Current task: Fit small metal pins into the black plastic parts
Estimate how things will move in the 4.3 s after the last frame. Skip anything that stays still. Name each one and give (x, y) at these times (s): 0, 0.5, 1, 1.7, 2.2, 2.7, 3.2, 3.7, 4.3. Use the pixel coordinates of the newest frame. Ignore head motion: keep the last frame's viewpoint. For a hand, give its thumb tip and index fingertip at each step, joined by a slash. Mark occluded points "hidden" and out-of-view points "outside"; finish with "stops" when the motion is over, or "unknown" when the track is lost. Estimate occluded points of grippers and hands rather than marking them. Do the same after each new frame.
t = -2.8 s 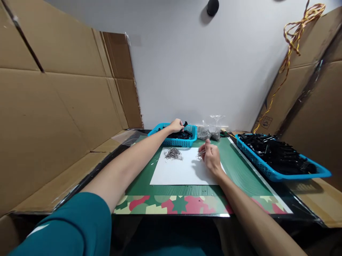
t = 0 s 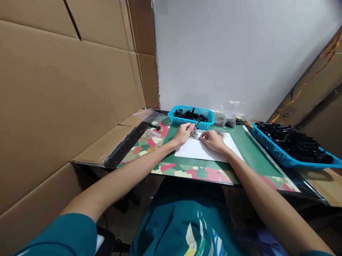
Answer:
black plastic part: (197, 124) (197, 126) (198, 126) (200, 127) (200, 127) (202, 128) (204, 129) (205, 130) (202, 130)
left hand: (197, 123)/(195, 130) (198, 124)/(196, 131) (199, 126)/(196, 132) (199, 128)/(197, 133) (199, 128)/(198, 133) (202, 128)/(200, 127) (202, 127)/(199, 129) (204, 132)/(205, 134) (203, 133)/(202, 134)
right hand: (201, 138)/(201, 140) (199, 138)/(200, 140) (201, 134)/(201, 136) (205, 130)/(207, 135) (206, 131)/(208, 134) (208, 130)/(209, 130) (209, 131)/(209, 131) (205, 134)/(205, 134) (201, 134)/(202, 136)

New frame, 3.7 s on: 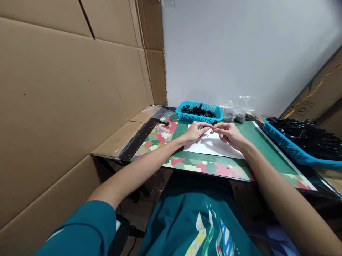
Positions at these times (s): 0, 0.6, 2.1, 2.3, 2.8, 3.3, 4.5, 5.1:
black plastic part: (213, 124) (210, 124) (207, 124) (210, 125) (213, 122) (212, 123) (208, 127) (206, 127)
left hand: (212, 127)/(213, 128) (211, 128)/(210, 129) (210, 124)/(208, 122) (211, 124)/(210, 124) (211, 126)/(210, 121) (211, 128)/(212, 123) (211, 125)/(211, 126) (208, 122)/(209, 126)

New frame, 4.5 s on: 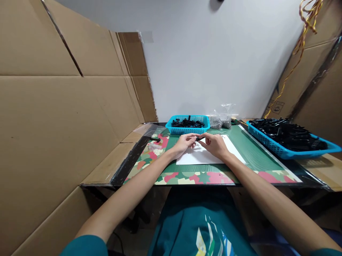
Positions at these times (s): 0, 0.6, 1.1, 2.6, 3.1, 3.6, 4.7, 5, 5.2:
black plastic part: (198, 138) (196, 139) (199, 140) (209, 151) (209, 151) (195, 136) (202, 137) stops
left hand: (199, 136)/(201, 137) (197, 134)/(199, 138) (199, 142)/(199, 139) (207, 154)/(208, 155) (207, 153)/(207, 155) (199, 137)/(195, 136) (203, 143)/(203, 142) (205, 139)/(204, 141) (207, 140)/(205, 141)
right hand: (200, 141)/(198, 138) (201, 140)/(199, 138) (201, 141)/(202, 141) (211, 128)/(212, 147) (209, 128)/(212, 146) (226, 121)/(220, 133) (208, 142)/(210, 143) (204, 138)/(205, 139) (204, 138)/(206, 138)

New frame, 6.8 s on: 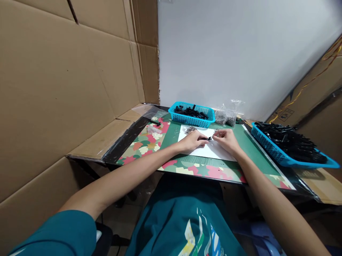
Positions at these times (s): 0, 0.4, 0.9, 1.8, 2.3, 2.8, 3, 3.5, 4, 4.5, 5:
black plastic part: (206, 139) (206, 139) (207, 139) (210, 143) (211, 142) (211, 110) (212, 102) (266, 103) hidden hidden hidden
left hand: (209, 142)/(209, 144) (209, 143)/(210, 143) (209, 143)/(210, 141) (211, 147)/(215, 144) (211, 146)/(214, 146) (210, 106)/(208, 114) (213, 99)/(214, 103) (270, 103)/(268, 106) (274, 102)/(272, 108) (202, 89)/(200, 93) (185, 107)/(184, 106)
right hand: (213, 137)/(213, 139) (212, 138)/(214, 141) (224, 120)/(216, 129) (222, 122)/(221, 140) (217, 122)/(218, 141) (224, 108)/(218, 121) (207, 120)/(208, 128) (207, 119)/(209, 121) (204, 127)/(205, 126) (212, 118)/(208, 120) (217, 116)/(216, 125)

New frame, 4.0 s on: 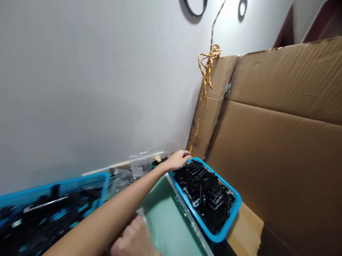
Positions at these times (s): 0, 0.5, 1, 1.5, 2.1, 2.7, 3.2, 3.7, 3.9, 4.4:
left hand: (191, 158)/(192, 161) (59, 193)/(68, 193) (31, 233)/(32, 229) outside outside outside outside outside outside outside
right hand: outside/(100, 254) outside outside outside outside outside outside outside outside outside

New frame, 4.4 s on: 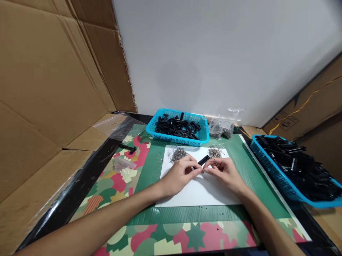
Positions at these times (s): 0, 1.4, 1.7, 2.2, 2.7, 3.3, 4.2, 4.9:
black plastic part: (203, 161) (203, 160) (202, 160) (199, 165) (202, 169) (202, 170) (202, 172) (204, 174)
left hand: (203, 169)/(204, 174) (203, 172)/(204, 173) (201, 169)/(201, 173) (200, 170)/(203, 161) (203, 177)/(207, 168) (204, 177)/(208, 171) (203, 177)/(209, 171) (204, 180)/(210, 172)
right hand: (203, 167)/(203, 171) (204, 168)/(204, 172) (203, 168)/(203, 172) (211, 162)/(212, 166) (210, 165)/(211, 169) (209, 165)/(210, 169) (234, 153)/(214, 157) (220, 151)/(219, 175)

